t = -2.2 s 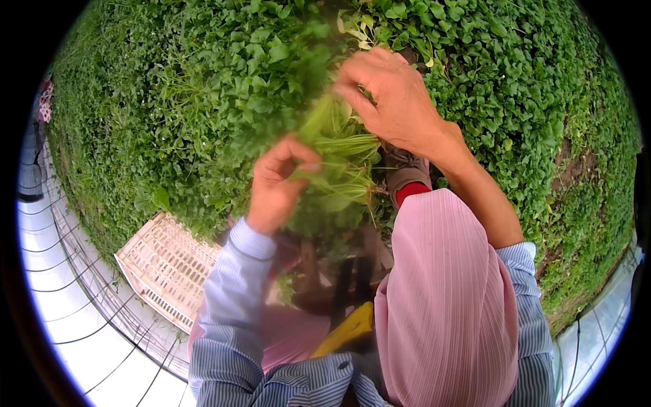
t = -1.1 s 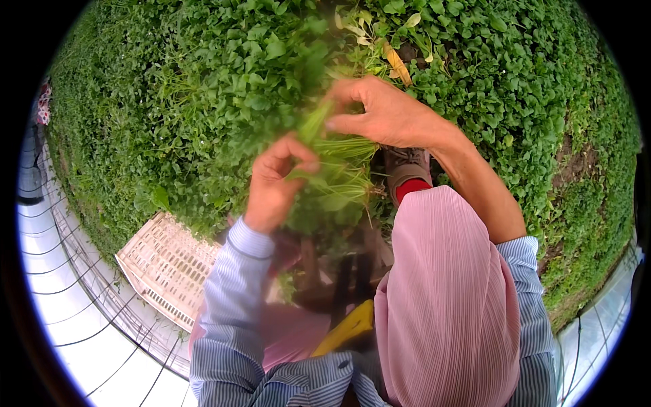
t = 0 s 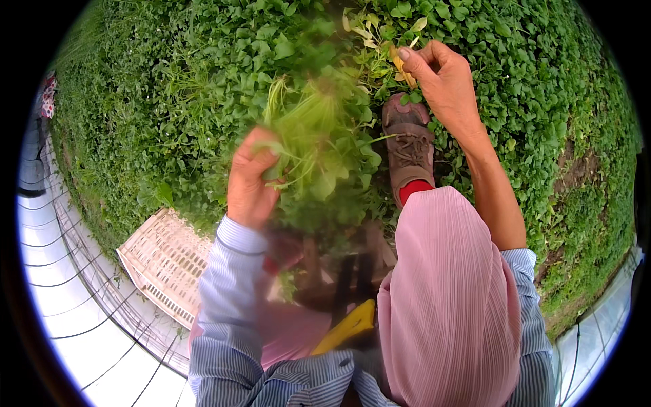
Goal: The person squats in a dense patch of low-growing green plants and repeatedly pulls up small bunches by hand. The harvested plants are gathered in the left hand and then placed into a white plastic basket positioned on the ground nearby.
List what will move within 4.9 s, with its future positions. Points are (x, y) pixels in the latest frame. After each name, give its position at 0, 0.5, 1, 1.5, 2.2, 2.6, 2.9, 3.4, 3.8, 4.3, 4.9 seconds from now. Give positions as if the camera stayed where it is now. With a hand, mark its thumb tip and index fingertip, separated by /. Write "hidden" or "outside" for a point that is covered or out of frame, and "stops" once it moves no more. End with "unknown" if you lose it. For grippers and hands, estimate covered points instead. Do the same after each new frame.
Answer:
large bunch of leafy greens with roots: (310, 137) (206, 152) (240, 143) (246, 137) (271, 105) (279, 100) (276, 110) (125, 230) (141, 311) hidden hidden
left hand: (276, 152)/(275, 133) (169, 185)/(179, 163) (195, 173)/(214, 146) (209, 162)/(222, 140) (250, 119)/(251, 103) (254, 117)/(256, 103) (241, 136)/(244, 123) (115, 282)/(114, 265) (133, 318)/(129, 320) (183, 16)/(175, 25) (207, 36)/(205, 44)
right hand: (409, 57)/(415, 63) (343, 98)/(350, 92) (287, 101)/(287, 88) (378, 69)/(381, 65) (303, 96)/(312, 82) (322, 84)/(324, 78) (346, 76)/(327, 72) (408, 66)/(410, 60) (396, 74)/(401, 68) (305, 127)/(325, 122) (211, 208)/(250, 207)

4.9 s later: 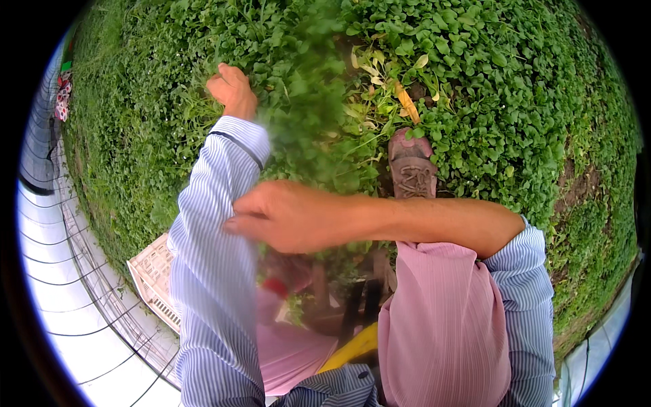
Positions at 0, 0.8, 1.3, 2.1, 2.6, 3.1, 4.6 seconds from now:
small knife with yellow handle: (403, 97) (403, 97) (403, 97) (403, 97) (403, 97) (403, 97) (349, 65)
left hand: (219, 67)/(217, 75) (222, 61)/(228, 64) (331, 76)/(336, 58) (195, 65)/(210, 62) (349, 107)/(360, 97) (234, 36)/(246, 28) (303, 72)/(303, 62)
right hand: (229, 236)/(263, 236) (230, 165)/(233, 135) (182, 241)/(193, 207) (240, 263)/(250, 250) (178, 256)/(207, 257) (302, 173)/(310, 183) (360, 73)/(368, 77)

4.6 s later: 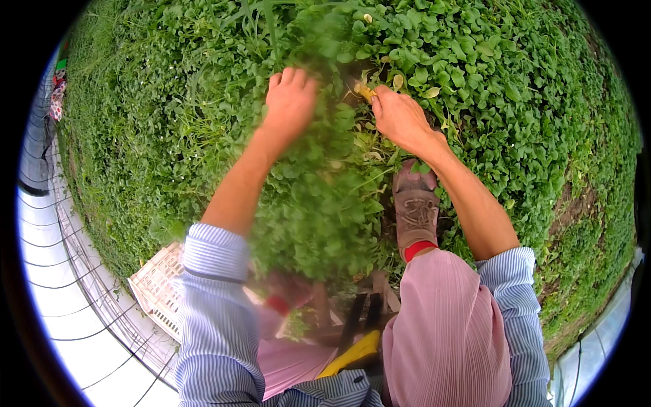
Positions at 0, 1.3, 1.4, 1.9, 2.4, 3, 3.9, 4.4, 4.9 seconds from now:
small knife with yellow handle: (361, 89) (352, 108) (356, 111) (339, 85) (341, 91) (360, 97) (366, 152) (367, 153) (379, 135)
small bunch of leafy greens: hidden hidden hidden hidden hidden hidden (312, 122) (337, 109) (312, 102)
left hand: (312, 92)/(312, 82) (319, 99)/(312, 97) (322, 98)/(308, 95) (304, 103)/(303, 101) (305, 108)/(305, 106) (299, 105)/(296, 96) (297, 132)/(294, 122) (343, 118)/(328, 119) (328, 114)/(327, 105)
right hand: (373, 100)/(381, 104) (359, 116)/(367, 121) (360, 118)/(368, 124) (346, 93)/(353, 97) (360, 101)/(359, 103) (366, 104)/(375, 113) (374, 156)/(386, 161) (375, 160)/(388, 165) (391, 147)/(401, 152)

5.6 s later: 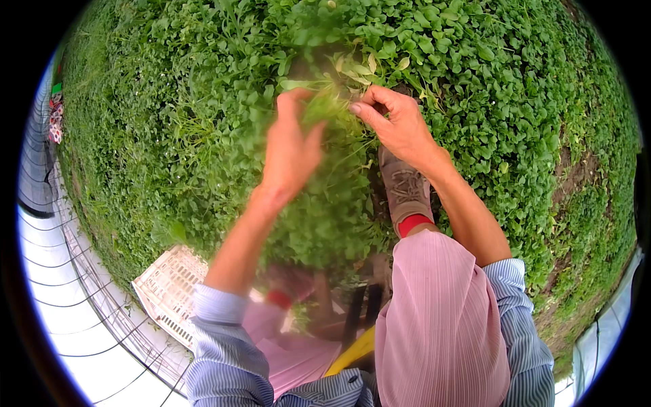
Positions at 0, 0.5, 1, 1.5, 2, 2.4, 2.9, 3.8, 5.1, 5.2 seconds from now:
small bunch of leafy greens: (325, 102) (321, 89) (343, 114) (345, 113) (330, 109) (334, 85) (227, 76) (330, 118) (318, 127) (318, 127)
left hand: (319, 120)/(305, 93) (332, 138)/(328, 100) (366, 161)/(307, 86) (359, 143)/(338, 98) (303, 91)/(309, 95) (307, 100)/(306, 104) (302, 95)/(312, 91) (321, 131)/(333, 149) (316, 144)/(324, 154) (316, 145)/(324, 155)
right hand: (355, 109)/(362, 109) (351, 89)/(347, 85) (360, 98)/(356, 96) (359, 87)/(348, 89) (364, 100)/(354, 108) (352, 122)/(348, 123) (350, 122)/(342, 108) (354, 131)/(360, 113) (345, 113)/(345, 97) (348, 109)/(349, 97)

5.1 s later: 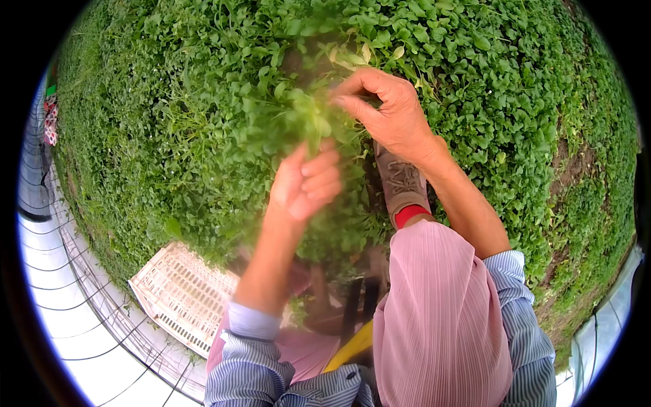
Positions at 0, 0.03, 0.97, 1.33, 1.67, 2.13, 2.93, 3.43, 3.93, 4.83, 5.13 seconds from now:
small bunch of leafy greens: (310, 117) (310, 117) (312, 125) (313, 126) (314, 126) (307, 122) (308, 132) (308, 139) (305, 127) (315, 134) (314, 133)
right hand: (337, 102)/(338, 86) (341, 98)/(341, 86) (363, 81)/(359, 72) (352, 91)/(352, 85) (340, 103)/(344, 100) (335, 107)/(338, 112) (332, 115)/(330, 99) (336, 134)/(331, 122) (348, 131)/(348, 117) (344, 133)/(347, 125) (344, 137)/(342, 127)

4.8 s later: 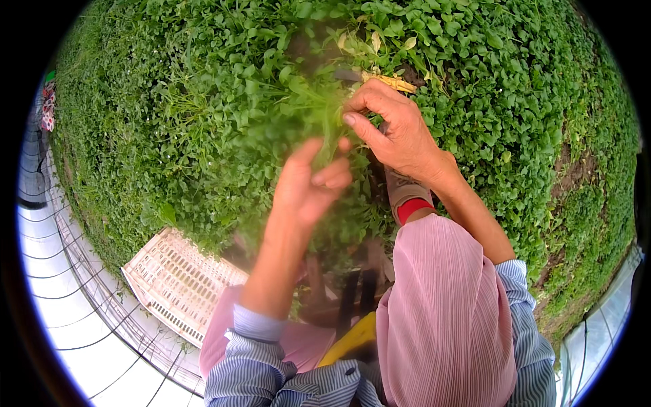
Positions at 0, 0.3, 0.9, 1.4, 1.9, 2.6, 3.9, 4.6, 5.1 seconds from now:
small knife with yellow handle: (378, 79) (378, 79) (378, 79) (378, 79) (378, 79) (378, 79) (368, 76) (363, 82) (347, 107)
small bunch of leafy greens: (321, 120) (321, 119) (325, 116) (324, 113) (317, 111) (316, 111) (115, 195) hidden hidden
left hand: (319, 136)/(333, 133) (320, 137)/(332, 140) (323, 132)/(334, 134) (330, 128)/(337, 134) (328, 129)/(326, 135) (319, 126)/(326, 133) (124, 206)/(126, 206) (239, 167)/(246, 149) (283, 130)/(287, 108)
right hand: (353, 120)/(356, 112) (353, 124)/(350, 114) (347, 126)/(350, 129) (345, 132)/(346, 125) (359, 120)/(355, 111) (356, 115)/(352, 107) (375, 78)/(376, 63) (387, 91)/(393, 85) (370, 114)/(378, 114)

